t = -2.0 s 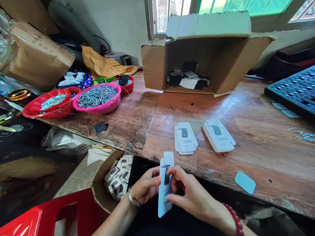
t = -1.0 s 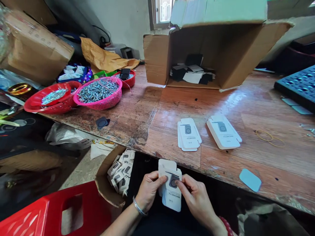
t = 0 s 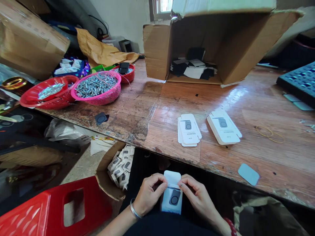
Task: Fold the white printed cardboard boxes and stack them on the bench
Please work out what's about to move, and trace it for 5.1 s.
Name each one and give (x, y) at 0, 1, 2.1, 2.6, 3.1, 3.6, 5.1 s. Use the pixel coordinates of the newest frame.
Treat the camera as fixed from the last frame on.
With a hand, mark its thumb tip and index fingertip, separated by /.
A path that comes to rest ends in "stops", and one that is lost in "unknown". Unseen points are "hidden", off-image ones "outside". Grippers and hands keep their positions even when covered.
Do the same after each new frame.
white printed cardboard box: (172, 195) (173, 199) (171, 199) (168, 198) (118, 164) hidden hidden
white printed cardboard box: (189, 128) (189, 128) (189, 128) (189, 128) (188, 128) (164, 164) (167, 181)
left hand: (168, 184)/(168, 186) (173, 185)/(175, 187) (166, 193)/(169, 186) (167, 188)/(168, 184) (125, 159)/(123, 156) (155, 156)/(173, 157) (166, 174)/(163, 169)
right hand: (179, 182)/(178, 191) (176, 185)/(176, 190) (176, 192)/(170, 185) (173, 188)/(168, 187) (186, 134)/(196, 123) (174, 160)/(179, 162) (172, 177)/(173, 187)

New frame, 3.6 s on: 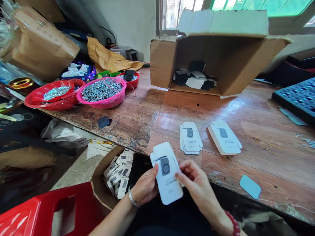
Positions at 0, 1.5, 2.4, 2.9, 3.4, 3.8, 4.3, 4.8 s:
white printed cardboard box: (167, 172) (169, 191) (174, 206) (176, 213) (175, 214) (173, 213) (116, 174) hidden
white printed cardboard box: (190, 137) (190, 137) (190, 137) (190, 137) (190, 137) (190, 137) (190, 137) (182, 147)
left hand: (159, 164)/(176, 165) (168, 183)/(165, 177) (171, 197)/(168, 182) (173, 199)/(175, 199) (171, 199)/(175, 200) (173, 207)/(171, 202) (124, 168)/(119, 162) (155, 164)/(163, 167)
right hand: (177, 168)/(182, 170) (174, 186)/(175, 197) (179, 192)/(175, 186) (178, 202)/(177, 204) (177, 199)/(175, 203) (176, 205)/(169, 201) (190, 143)/(195, 136) (194, 145)/(195, 140)

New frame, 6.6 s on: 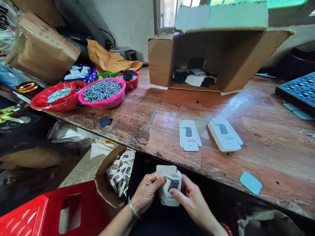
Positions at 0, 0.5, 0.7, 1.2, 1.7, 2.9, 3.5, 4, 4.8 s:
white printed cardboard box: (169, 186) (173, 193) (173, 196) (175, 202) (174, 204) (174, 208) (172, 208) (169, 206) hidden
left hand: (167, 179)/(172, 181) (170, 188)/(162, 173) (171, 194)/(170, 182) (170, 200)/(170, 182) (170, 198)/(171, 195) (172, 192)/(174, 195) (172, 202)/(173, 197) (168, 195)/(167, 191) (153, 169)/(156, 169)
right hand: (172, 187)/(171, 181) (184, 186)/(181, 178) (183, 188)/(180, 187) (182, 196)/(177, 199) (182, 197)/(181, 199) (174, 191)/(174, 197) (178, 203)/(176, 201) (176, 196)/(170, 192) (188, 141)/(199, 129)

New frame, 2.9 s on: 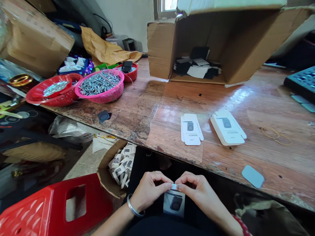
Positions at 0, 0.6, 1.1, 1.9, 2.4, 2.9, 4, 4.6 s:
white printed cardboard box: (191, 129) (191, 129) (191, 129) (191, 129) (185, 144) (167, 175) (167, 174) (171, 189)
left hand: (173, 186)/(174, 188) (172, 194)/(174, 190) (168, 188)/(168, 184) (154, 163)/(156, 163) (159, 160)/(173, 153) (160, 167)/(175, 161) (164, 167)/(164, 168) (170, 188)/(161, 174)
right hand: (175, 184)/(175, 190) (179, 196)/(176, 194) (176, 190)/(171, 186) (189, 135)/(200, 123) (191, 144)/(189, 145) (175, 169)/(181, 167) (171, 173)/(175, 185) (179, 178)/(179, 171)

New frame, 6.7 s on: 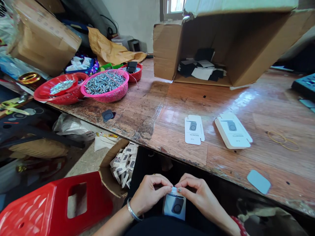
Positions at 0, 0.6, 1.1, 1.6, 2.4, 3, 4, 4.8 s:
white printed cardboard box: (175, 204) (175, 205) (124, 164) hidden hidden hidden hidden hidden
white printed cardboard box: (194, 129) (194, 129) (194, 129) (189, 129) (174, 188) (169, 174) (175, 200) (176, 205)
left hand: (173, 188)/(173, 191) (176, 198)/(173, 196) (123, 155)/(118, 153) (154, 156)/(159, 156) (173, 187)/(183, 179) (168, 169)/(167, 168) (174, 187)/(171, 181) (174, 190)/(175, 192)
right hand: (176, 188)/(174, 193) (179, 196)/(177, 198) (190, 135)/(201, 130) (191, 135)/(192, 135) (175, 179)/(175, 173) (175, 175)/(177, 187) (181, 187)/(178, 186) (178, 189)/(175, 194)

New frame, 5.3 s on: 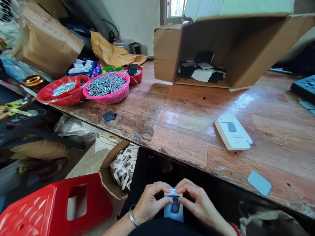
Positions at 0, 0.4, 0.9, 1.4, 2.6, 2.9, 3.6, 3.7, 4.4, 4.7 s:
white printed cardboard box: (174, 206) (138, 167) hidden hidden hidden hidden hidden hidden hidden hidden
white printed cardboard box: (234, 131) (234, 131) (230, 129) (231, 131) (193, 145) (180, 167) (161, 194) (162, 196) (159, 193) (158, 184)
bunch of flat white printed boxes: hidden hidden (228, 132) (228, 133) (196, 138) stops
left hand: (173, 199)/(172, 196) (134, 159)/(132, 159) (146, 159)/(146, 159) (177, 166)/(178, 167) (178, 192)/(178, 198) (171, 182)/(180, 175) (162, 182)/(174, 186) (164, 188)/(174, 188) (163, 186)/(168, 191) (157, 175)/(159, 182)
right hand: (176, 195)/(175, 198) (192, 171)/(188, 159) (222, 132)/(236, 123) (223, 134)/(237, 124) (190, 154)/(196, 138) (177, 181)/(182, 159) (170, 181)/(170, 180) (170, 182)/(171, 185) (167, 181)/(171, 186) (164, 184)/(164, 180)

